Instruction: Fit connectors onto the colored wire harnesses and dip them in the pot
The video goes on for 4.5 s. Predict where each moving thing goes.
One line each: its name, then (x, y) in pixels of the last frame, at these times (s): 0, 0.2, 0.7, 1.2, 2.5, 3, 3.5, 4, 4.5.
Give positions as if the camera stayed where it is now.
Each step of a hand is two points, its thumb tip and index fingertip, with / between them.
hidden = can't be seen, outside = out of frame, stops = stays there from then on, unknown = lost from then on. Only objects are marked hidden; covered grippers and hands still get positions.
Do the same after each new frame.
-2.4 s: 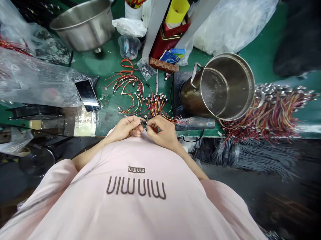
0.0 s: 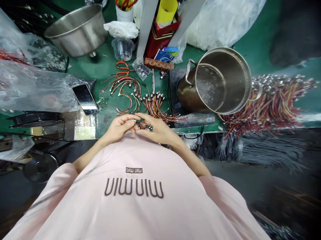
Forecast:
single colored wire harness: (142, 125) (142, 118) (165, 115) hidden hidden hidden hidden hidden hidden
bundle of colored wire harnesses: (155, 107) (155, 107) (155, 107) (155, 107) (155, 106) (158, 106) (160, 99) (173, 106) (193, 120)
left hand: (134, 122)/(139, 119) (129, 114)/(133, 111) (153, 107)/(155, 104) (147, 108)/(148, 104) (151, 125)/(153, 124) (154, 105)/(154, 109) (164, 91)/(166, 96) (176, 89)/(184, 95) (203, 102)/(215, 108)
right hand: (140, 130)/(135, 116) (149, 124)/(143, 126) (174, 128)/(170, 126) (164, 118)/(165, 113) (154, 110)/(156, 102) (157, 107)/(156, 98) (162, 109)/(163, 98) (174, 116)/(186, 100) (197, 132)/(191, 130)

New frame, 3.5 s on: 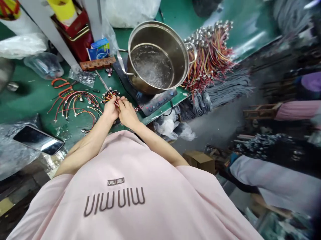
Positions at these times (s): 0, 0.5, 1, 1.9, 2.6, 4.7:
bundle of colored wire harnesses: (116, 103) (127, 108) (149, 114) (209, 117) (221, 107) hidden
left hand: (116, 94)/(119, 98) (117, 93)/(126, 96) (142, 98)/(152, 100) (166, 125)/(163, 117) (159, 119)/(162, 105) (160, 120)/(155, 107)
right hand: (122, 112)/(119, 101) (132, 117)/(132, 98) (156, 122)/(151, 122) (218, 123)/(218, 127) (228, 117)/(224, 118) unknown

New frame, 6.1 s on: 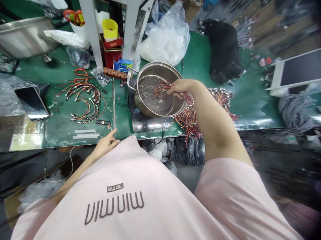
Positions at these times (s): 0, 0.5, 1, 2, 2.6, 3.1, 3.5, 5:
bundle of colored wire harnesses: (165, 87) (165, 89) (166, 89) (166, 92) (164, 92) (163, 88) (169, 82) (182, 72)
left hand: (119, 140)/(116, 129) (119, 142)/(117, 130) (120, 141)/(118, 130) (120, 140)/(119, 129) (121, 140)/(119, 131) (121, 141)/(120, 134) (121, 142)/(121, 135) (123, 143)/(123, 137)
right hand: (164, 95)/(170, 95) (167, 97)/(173, 96) (166, 97)/(173, 96) (166, 99)/(173, 99) (167, 96)/(171, 95) (166, 94)/(170, 94) (176, 89)/(176, 90) (190, 78)/(192, 81)

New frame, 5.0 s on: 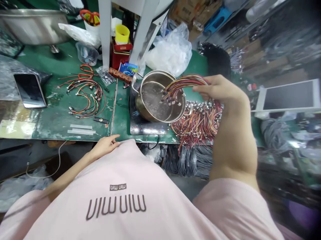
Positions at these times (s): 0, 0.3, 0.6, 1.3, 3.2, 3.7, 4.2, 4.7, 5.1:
bundle of colored wire harnesses: (186, 81) (189, 80) (197, 79) (126, 120) (163, 127) (195, 121) (229, 114) (266, 107) (271, 93)
left hand: (120, 143)/(121, 137) (120, 142)/(121, 136) (133, 140)/(137, 137) (131, 120)/(139, 110) (179, 135)/(182, 124) (149, 111)/(158, 114) (99, 117)/(107, 116) (102, 118)/(107, 117) (103, 120)/(106, 118)
right hand: (192, 88)/(193, 91) (193, 86)/(194, 91) (202, 84)/(201, 86) (139, 137)/(139, 138) (161, 144)/(158, 141) unknown

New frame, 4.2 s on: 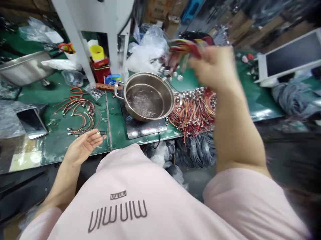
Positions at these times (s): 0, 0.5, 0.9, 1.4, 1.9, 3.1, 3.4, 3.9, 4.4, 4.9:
bundle of colored wire harnesses: (205, 99) (238, 82) (247, 66) (205, 100) (203, 103) hidden hidden hidden hidden hidden
single colored wire harness: (81, 127) (81, 127) (81, 127) (81, 127) (81, 127) (76, 130) (76, 129) (81, 129) (65, 129) (59, 127)
left hand: (89, 133)/(96, 130) (94, 133)/(99, 131) (96, 134)/(99, 131) (105, 134)/(107, 132) (107, 137)/(109, 135) (76, 140)/(77, 135) (79, 138)/(78, 137) (74, 140)/(74, 138) (67, 124)/(78, 123) (65, 128)/(70, 131)

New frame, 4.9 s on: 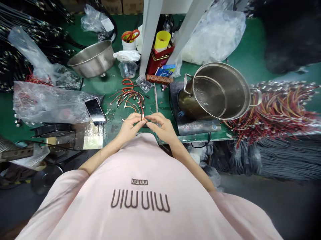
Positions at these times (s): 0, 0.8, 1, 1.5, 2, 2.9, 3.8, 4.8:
single colored wire harness: (143, 120) (146, 126) (151, 133) (157, 139) (155, 130) (163, 135) (167, 145) (165, 145)
left hand: (146, 121)/(147, 125) (141, 118)/(141, 125) (138, 116)/(142, 120) (148, 121)/(151, 128) (153, 125)/(154, 128) (163, 129)/(160, 119) (163, 130)/(162, 124) (162, 130)/(162, 124)
right hand: (146, 123)/(143, 119) (151, 131)/(146, 131) (164, 137)/(160, 139) (199, 141)/(208, 130) (154, 135)/(150, 136) (160, 138)/(157, 139) (199, 141)/(202, 129) (191, 138)/(188, 128)

